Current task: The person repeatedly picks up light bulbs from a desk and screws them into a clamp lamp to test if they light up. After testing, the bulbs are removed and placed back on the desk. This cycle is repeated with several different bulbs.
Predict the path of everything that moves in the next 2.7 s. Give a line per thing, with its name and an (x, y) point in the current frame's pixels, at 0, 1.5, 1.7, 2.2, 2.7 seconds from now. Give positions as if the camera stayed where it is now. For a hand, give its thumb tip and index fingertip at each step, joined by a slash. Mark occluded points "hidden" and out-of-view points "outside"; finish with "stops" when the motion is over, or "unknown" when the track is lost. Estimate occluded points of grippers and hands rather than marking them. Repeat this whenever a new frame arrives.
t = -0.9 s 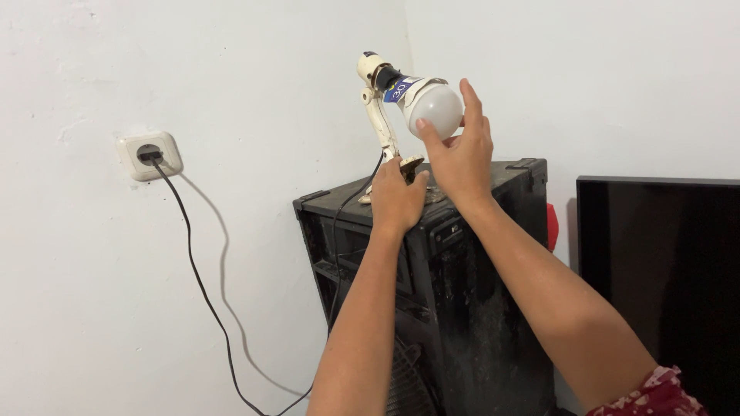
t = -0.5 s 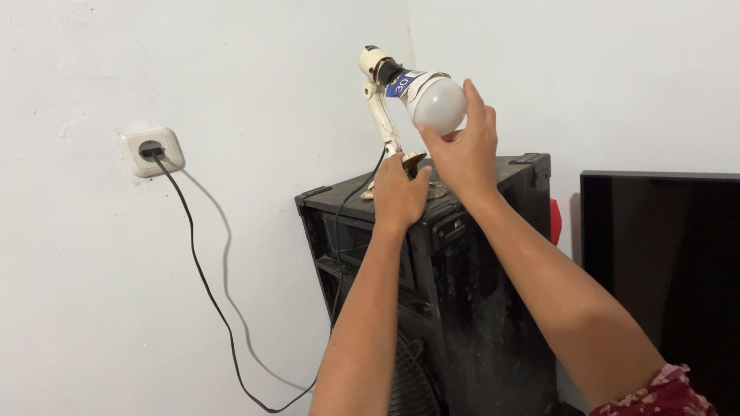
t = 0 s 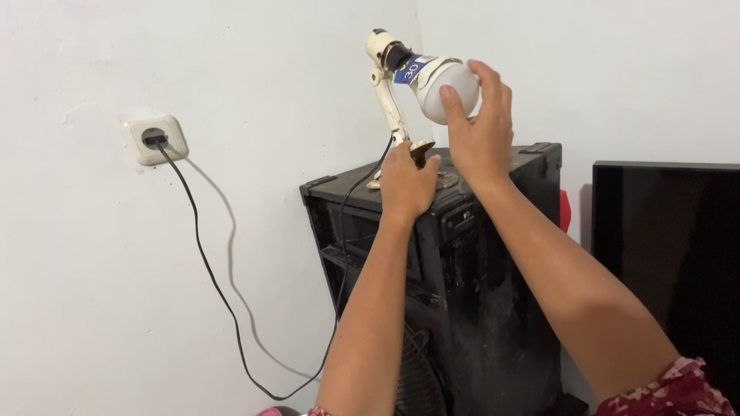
right hand: (444, 90)/(473, 62) (445, 92)/(478, 71) (438, 95)/(463, 70) (435, 98)/(471, 82) (430, 105)/(471, 81)

